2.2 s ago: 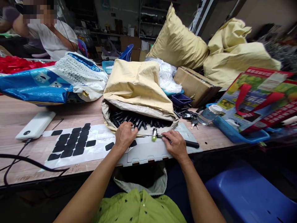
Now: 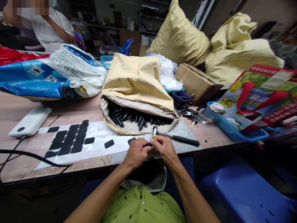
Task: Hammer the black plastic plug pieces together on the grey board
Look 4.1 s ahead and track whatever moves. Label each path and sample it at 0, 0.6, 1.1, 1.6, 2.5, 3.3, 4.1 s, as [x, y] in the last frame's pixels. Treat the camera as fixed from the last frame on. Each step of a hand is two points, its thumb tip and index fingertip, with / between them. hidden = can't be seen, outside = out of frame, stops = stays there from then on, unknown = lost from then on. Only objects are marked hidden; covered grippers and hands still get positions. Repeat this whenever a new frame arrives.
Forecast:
left hand: [149, 147]/[151, 151] [153, 148]/[151, 149] [151, 148]/[151, 149] [147, 148]/[148, 149] [148, 149]/[149, 147] [147, 148]/[150, 150] [145, 144]/[146, 143]
right hand: [150, 139]/[156, 147] [156, 136]/[152, 143] [150, 146]/[152, 147] [147, 145]/[150, 148] [148, 149]/[151, 146] [151, 144]/[153, 149] [147, 147]/[147, 144]

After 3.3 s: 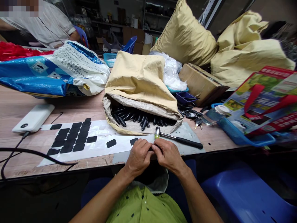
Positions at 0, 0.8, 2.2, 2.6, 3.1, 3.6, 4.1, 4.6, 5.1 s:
small mallet with black handle and yellow-green tip: [179, 139] [179, 139] [178, 139] [177, 142] [171, 147] [163, 151] [178, 137] stops
black plastic plug piece: [151, 149] [148, 144] [149, 144] [144, 141] [145, 141] [142, 141] [145, 141] [159, 177] hidden
left hand: [150, 149]/[152, 151] [148, 145]/[149, 144] [148, 146]/[149, 142] [146, 143]/[146, 138] [147, 143]/[145, 138] [147, 143]/[144, 138] [145, 143]/[145, 139] [155, 174]/[158, 170] [147, 180]/[150, 175]
right hand: [154, 145]/[156, 151] [150, 148]/[150, 145] [164, 139]/[165, 132] [169, 137]/[166, 134] [162, 142]/[158, 137] [155, 144]/[149, 140] [167, 134]/[163, 132] stops

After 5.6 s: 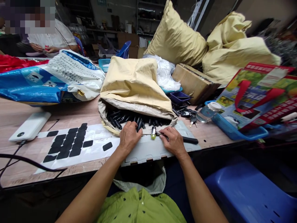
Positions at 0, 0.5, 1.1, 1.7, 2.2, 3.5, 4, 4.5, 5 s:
small mallet with black handle and yellow-green tip: [174, 137] [176, 137] [168, 145] [173, 139] [173, 139] [174, 139] [174, 139] [175, 139] [170, 144]
black plastic plug piece: [139, 126] [142, 139] [140, 139] [141, 136] [134, 128] hidden hidden hidden hidden
black plastic plug piece: hidden hidden hidden hidden hidden [137, 121] [139, 139] stops
left hand: [139, 128]/[137, 127] [141, 141]/[141, 138] [141, 141]/[141, 138] [141, 136]/[141, 137] [127, 126]/[133, 134] [140, 122]/[137, 123] [139, 141]/[137, 139] [141, 142]/[141, 139] [141, 142]/[141, 139]
right hand: [162, 135]/[159, 132] [166, 132]/[164, 127] [156, 138]/[150, 133] [161, 133]/[157, 128] [161, 134]/[158, 131] [161, 135]/[158, 132] [161, 135]/[158, 132] [161, 133]/[158, 130] [155, 139]/[150, 134]

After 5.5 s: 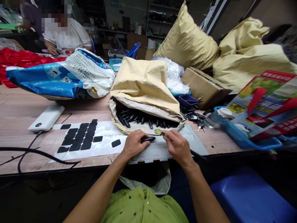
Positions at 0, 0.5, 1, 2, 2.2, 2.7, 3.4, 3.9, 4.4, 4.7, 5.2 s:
small mallet with black handle and yellow-green tip: [179, 144] [181, 143] [182, 143] [182, 144] [182, 143] [181, 143] [180, 147] [172, 150] [180, 141] stops
black plastic plug piece: hidden hidden hidden [127, 123] [126, 123] [150, 142] [149, 141] [146, 140] [148, 135] [148, 135] [155, 159]
left hand: [148, 141]/[148, 138] [144, 131]/[143, 140] [147, 135]/[145, 143] [132, 123]/[127, 125] [129, 125]/[125, 129] [147, 144]/[147, 142] [150, 142]/[148, 140] [149, 143]/[147, 140] [143, 131]/[143, 141] [142, 129]/[142, 141] [156, 160]/[153, 162]
right hand: [166, 136]/[161, 131] [168, 137]/[165, 134] [168, 137]/[165, 134] [168, 137]/[165, 134] [168, 137]/[165, 134] [168, 137]/[166, 134] [168, 138]/[162, 133] [159, 141]/[153, 136] [167, 136]/[163, 133] stops

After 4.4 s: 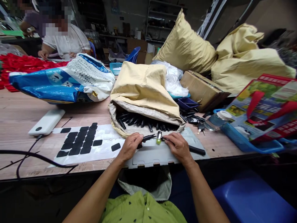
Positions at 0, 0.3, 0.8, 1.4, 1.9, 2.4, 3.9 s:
black plastic plug piece: [147, 138] [147, 138] [155, 163] hidden hidden hidden hidden
black plastic plug piece: hidden hidden hidden hidden [123, 124] [147, 143] [148, 137]
left hand: [143, 135]/[143, 144] [141, 133]/[141, 144] [155, 164]/[152, 166] [137, 134]/[136, 135] [124, 127]/[121, 124] [147, 146]/[147, 143] [146, 136]/[146, 143]

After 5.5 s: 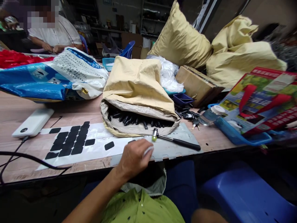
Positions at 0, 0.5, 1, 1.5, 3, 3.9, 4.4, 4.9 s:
yellow woven sack of black plug pieces: [137, 97] [137, 93] [136, 95] [137, 94] [135, 95] [136, 91] [142, 74] [138, 90]
left hand: [151, 148]/[154, 148] [147, 106]/[151, 100] [139, 91]/[144, 77] [127, 84]/[136, 64] [120, 105]/[117, 103] [126, 106]/[117, 101] [121, 106]/[112, 98] [123, 106]/[119, 103]

